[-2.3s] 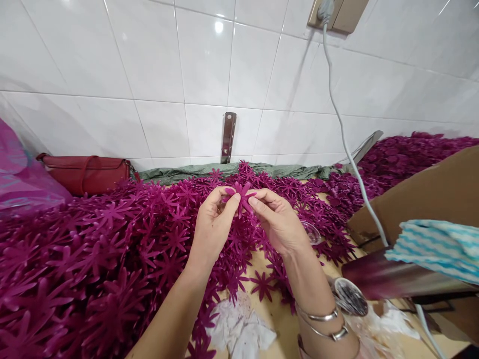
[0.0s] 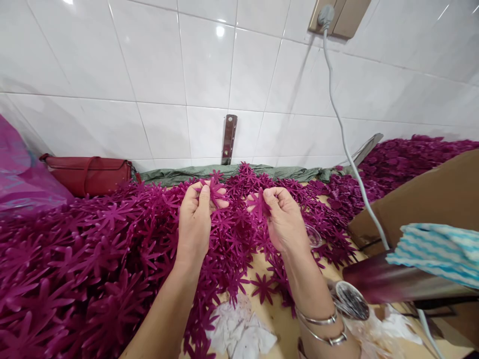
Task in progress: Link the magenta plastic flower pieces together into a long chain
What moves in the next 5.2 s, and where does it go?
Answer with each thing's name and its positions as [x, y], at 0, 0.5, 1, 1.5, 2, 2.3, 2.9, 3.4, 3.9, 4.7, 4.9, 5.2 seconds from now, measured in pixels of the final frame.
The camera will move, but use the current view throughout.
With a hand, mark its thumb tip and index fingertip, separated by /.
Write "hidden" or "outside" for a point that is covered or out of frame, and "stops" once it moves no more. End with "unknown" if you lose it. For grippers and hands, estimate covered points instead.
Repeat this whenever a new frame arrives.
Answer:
magenta plastic flower stack: [259, 203] [256, 199] [251, 198] [234, 196] [229, 199] [238, 201] [247, 203] [250, 203] [243, 200] [246, 201] [240, 203] [216, 189]
magenta plastic flower piece: hidden hidden hidden hidden [240, 207] [251, 316] stops
left hand: [211, 184]/[212, 187] [227, 190]/[228, 184] [244, 201]/[244, 197] [228, 193]/[228, 193] [236, 194]/[232, 178] [247, 204]/[241, 189] [250, 209]/[248, 200] [250, 209]/[247, 201] [246, 205]/[241, 197] [240, 197]/[244, 199] [232, 193]/[235, 195] [213, 185]/[213, 188]
right hand: [265, 189]/[266, 197] [250, 201]/[257, 188] [247, 201]/[257, 196] [258, 193]/[258, 197] [264, 189]/[252, 187] [247, 200]/[243, 199] [250, 198]/[253, 200] [254, 194]/[255, 202] [246, 201]/[252, 205] [244, 204]/[256, 209] [247, 201]/[256, 205] [259, 193]/[268, 195]

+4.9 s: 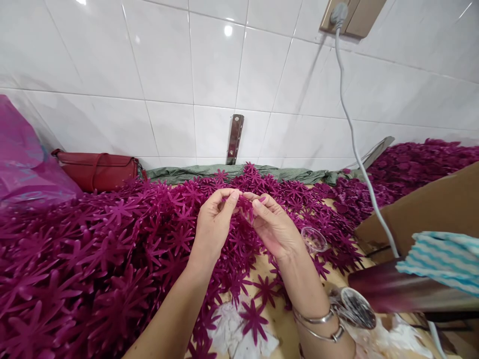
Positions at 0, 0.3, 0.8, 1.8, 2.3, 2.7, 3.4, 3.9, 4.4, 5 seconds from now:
magenta plastic flower stack: [245, 203] [222, 188] hidden hidden hidden hidden hidden hidden hidden hidden
magenta plastic flower piece: [254, 319] [254, 319] [254, 319] [261, 324] [267, 298] [243, 257] [233, 220] hidden hidden hidden
magenta plastic flower piece: [266, 290] [266, 290] [266, 290] [271, 293] [290, 277] [278, 263] [266, 243] hidden hidden hidden
left hand: [238, 193]/[241, 196] [219, 184]/[219, 187] [210, 184]/[203, 173] [256, 317]/[259, 325] [257, 288]/[260, 291] [246, 254]/[245, 238] [233, 217]/[233, 216] [223, 221]/[233, 206] [228, 255]/[239, 257] [224, 241]/[229, 239]
right hand: [254, 201]/[262, 206] [266, 194]/[274, 197] [246, 208]/[245, 200] [277, 290]/[269, 294] [289, 273]/[289, 272] [280, 253]/[273, 253] [262, 239]/[262, 242] [234, 241]/[227, 225] [286, 291]/[276, 280] [279, 278]/[266, 275]

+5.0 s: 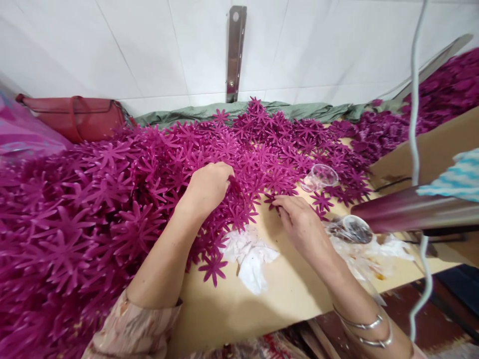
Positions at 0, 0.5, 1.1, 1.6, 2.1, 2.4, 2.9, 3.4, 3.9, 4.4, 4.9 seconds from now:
magenta plastic flower piece: hidden [254, 166] [255, 161] [250, 153] [248, 153] [248, 154] [258, 157] [263, 162] [261, 159] [253, 150] [254, 155]
magenta plastic flower piece: hidden [270, 185] [273, 194] [268, 236] stops
left hand: [228, 181]/[233, 180] [255, 178]/[255, 157] [251, 165]/[248, 165] [250, 161]/[250, 148] [250, 167]/[252, 146] [250, 168]/[251, 146] [259, 175]/[260, 154] [261, 176]/[263, 154] [252, 158]/[256, 154] [251, 155]/[254, 141] [249, 155]/[253, 141]
right hand: [283, 209]/[270, 208] [270, 170]/[271, 161] [282, 163]/[272, 164] [310, 161]/[310, 164] [298, 168]/[305, 184] [313, 159]/[312, 167] [287, 157]/[268, 154] [296, 159]/[289, 150] [266, 175]/[261, 166] [256, 185]/[252, 169] [267, 181]/[261, 169]

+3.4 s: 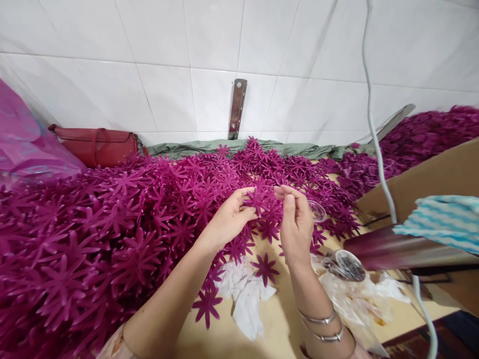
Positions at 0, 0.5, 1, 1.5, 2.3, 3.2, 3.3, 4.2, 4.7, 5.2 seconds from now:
magenta plastic flower piece: [259, 198] [256, 196] [250, 190] [251, 193] [255, 293] stops
magenta plastic flower piece: [265, 268] [265, 268] [265, 268] [265, 268] [268, 271] [284, 265] [287, 264] [209, 268] [209, 269] [211, 272]
left hand: [258, 209]/[259, 189] [250, 192]/[253, 188] [249, 191]/[252, 179] [248, 190]/[251, 179] [258, 283]/[267, 279] [243, 182]/[269, 189] [256, 219]/[273, 229] [207, 244]/[232, 240] [208, 243]/[232, 244] [209, 243]/[234, 246]
right hand: [287, 196]/[281, 188] [262, 208]/[257, 200] [253, 218]/[250, 204] [263, 215]/[258, 204] [273, 268]/[270, 258] unknown

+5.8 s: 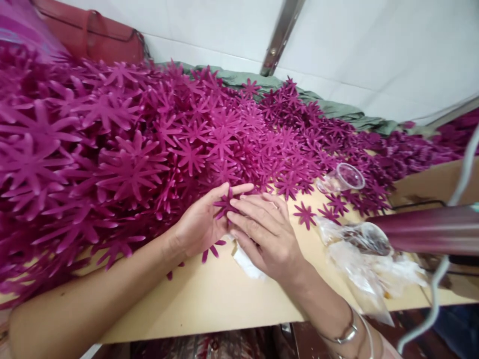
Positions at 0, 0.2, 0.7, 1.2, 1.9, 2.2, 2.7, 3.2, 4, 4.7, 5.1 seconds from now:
magenta plastic flower piece: [227, 204] [234, 207] [262, 237] [260, 237] [255, 238] stops
magenta plastic flower piece: hidden hidden hidden hidden [301, 181] [245, 192] [250, 195] [242, 191] [252, 200] [254, 212] [288, 212]
left hand: [230, 184]/[253, 186] [233, 189]/[255, 188] [264, 234]/[272, 220] [261, 236]/[268, 224] [254, 216]/[260, 205] [243, 198]/[243, 198] [241, 192]/[239, 200] [238, 188]/[234, 198] [248, 203]/[243, 199] [252, 206]/[242, 204] [248, 203]/[246, 199]
right hand: [236, 229]/[229, 218] [266, 208]/[261, 199] [329, 202]/[323, 200] [303, 200]/[294, 195] [292, 187]/[291, 180] [252, 205]/[245, 191] [296, 184]/[301, 170] [250, 215]/[245, 195] [253, 210]/[249, 206] [248, 217]/[243, 201] [275, 202]/[268, 192]

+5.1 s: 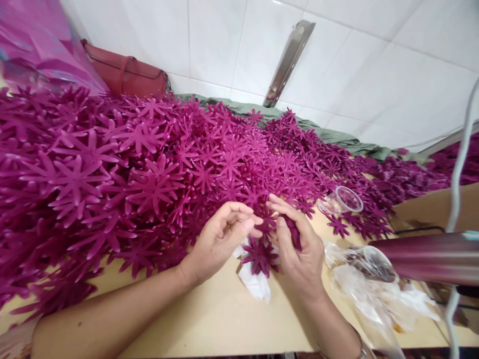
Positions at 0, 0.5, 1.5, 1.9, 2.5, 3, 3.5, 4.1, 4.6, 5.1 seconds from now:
magenta plastic flower piece: [290, 231] [287, 237] [268, 230] [263, 236] [258, 228] [260, 217] [261, 220] [255, 219] [253, 209] [252, 210]
magenta plastic flower piece: hidden hidden hidden hidden hidden [263, 220] [264, 223] [279, 215] [287, 209] [288, 208]
left hand: [254, 221]/[252, 217] [251, 215]/[250, 217] [273, 234]/[263, 236] [274, 235]/[262, 239] [256, 222]/[248, 221] [258, 225]/[249, 216] [258, 224]/[255, 215] [247, 213]/[244, 214] [250, 212]/[242, 202] [249, 213]/[243, 202]
right hand: [279, 221]/[271, 211] [276, 224]/[272, 234] [267, 230]/[260, 229] [259, 233]/[257, 237] [251, 237]/[261, 210] [265, 224]/[266, 216] [268, 224]/[262, 223] [288, 213]/[286, 213] [302, 204]/[290, 205] [294, 207]/[293, 211]

